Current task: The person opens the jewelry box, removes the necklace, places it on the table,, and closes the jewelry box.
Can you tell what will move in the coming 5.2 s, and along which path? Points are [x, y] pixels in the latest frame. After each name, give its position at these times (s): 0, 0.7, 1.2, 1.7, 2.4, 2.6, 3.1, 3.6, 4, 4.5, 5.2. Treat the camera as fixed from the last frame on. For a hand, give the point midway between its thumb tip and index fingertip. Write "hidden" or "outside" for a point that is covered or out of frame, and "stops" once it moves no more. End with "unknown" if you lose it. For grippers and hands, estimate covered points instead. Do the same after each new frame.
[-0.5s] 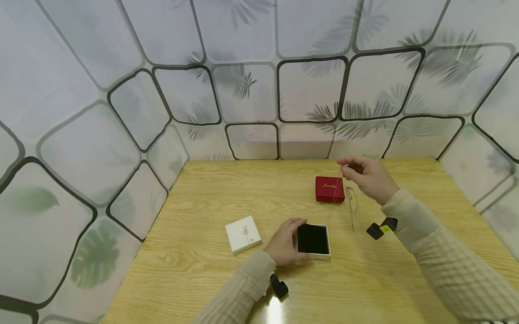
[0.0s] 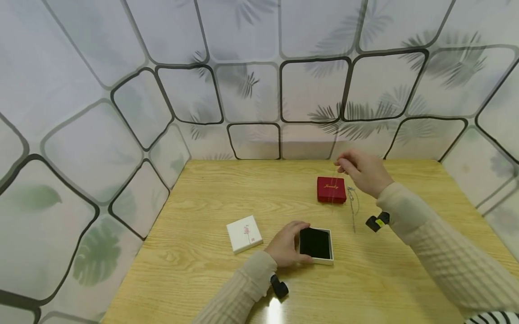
thin silver pendant necklace: [332, 189] [325, 173] [314, 165] [306, 165] [305, 166] [306, 169] [306, 179] [304, 191] [303, 201] stops
white jewelry box base with black pad: [315, 244] [317, 246] [317, 247] [317, 247] [316, 247] [317, 248] [316, 249] [316, 251] [316, 254] [316, 257] [318, 260]
right hand: [336, 161] [322, 152] [313, 144] [309, 135] [305, 146] [306, 151] [305, 163] [302, 179] [300, 197] [300, 216] [300, 230]

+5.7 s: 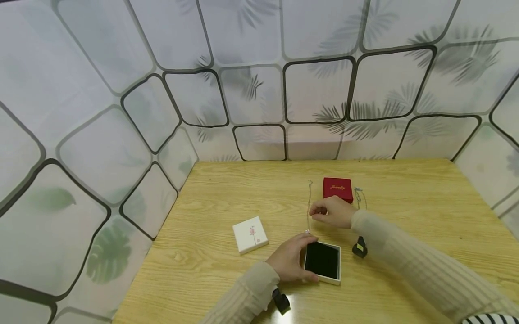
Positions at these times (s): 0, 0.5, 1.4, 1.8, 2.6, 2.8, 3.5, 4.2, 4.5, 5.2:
white jewelry box base with black pad: [323, 262] [322, 262] [313, 260] stops
left hand: [318, 257] [318, 257] [309, 257] [309, 254] [308, 255] [307, 256] [307, 256] [306, 255] [306, 253] [303, 250]
right hand: [312, 217] [336, 217] [322, 257] stops

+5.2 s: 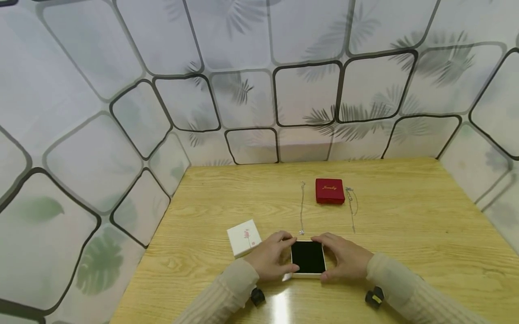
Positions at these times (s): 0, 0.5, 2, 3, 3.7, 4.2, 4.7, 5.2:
white box lid with pink flower print: [244, 238] [244, 238] [246, 237] [247, 239] [261, 236] [274, 238] [285, 242] [292, 245]
left hand: [297, 251] [296, 253] [241, 237] [242, 242] [254, 238] [266, 239] [277, 242] [283, 245]

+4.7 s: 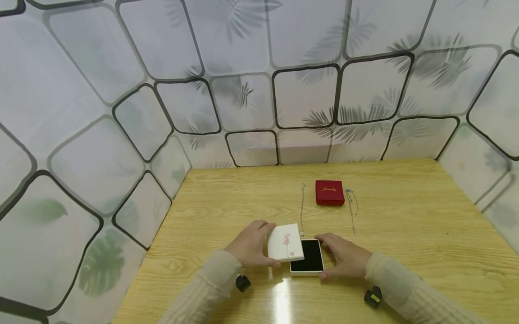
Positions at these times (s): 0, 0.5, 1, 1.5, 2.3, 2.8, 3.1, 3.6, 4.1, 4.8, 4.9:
white jewelry box base with black pad: [307, 258] [311, 260] [314, 267] [308, 273] [308, 274] [308, 275] [307, 275] [306, 275] [306, 275] hidden hidden
white box lid with pink flower print: [285, 243] [291, 246] [297, 250] [302, 252] [305, 254] [305, 255] [305, 255] [305, 256] [305, 256] [302, 251] [300, 248]
left hand: [277, 243] [283, 246] [289, 249] [293, 251] [297, 252] [297, 253] [294, 254] [293, 255] [293, 256] [290, 251] [288, 248]
right hand: [316, 255] [316, 254] [315, 255] [315, 254] [316, 252] [316, 251] [315, 252] [315, 254] [314, 255] [311, 249] [310, 244]

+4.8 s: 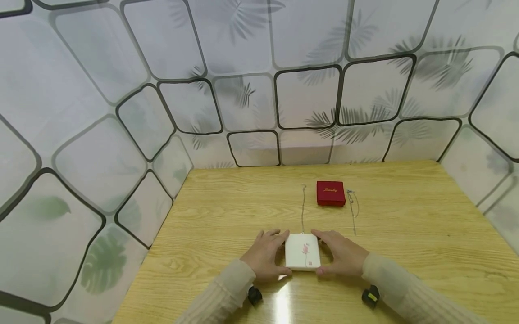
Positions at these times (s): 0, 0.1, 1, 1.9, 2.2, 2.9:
white box lid with pink flower print: [302, 251] [301, 248] [288, 219] [286, 203] [285, 199] [284, 199]
left hand: [290, 251] [289, 248] [277, 218] [276, 202] [276, 199] unknown
right hand: [312, 249] [311, 245] [298, 217] [294, 201] stops

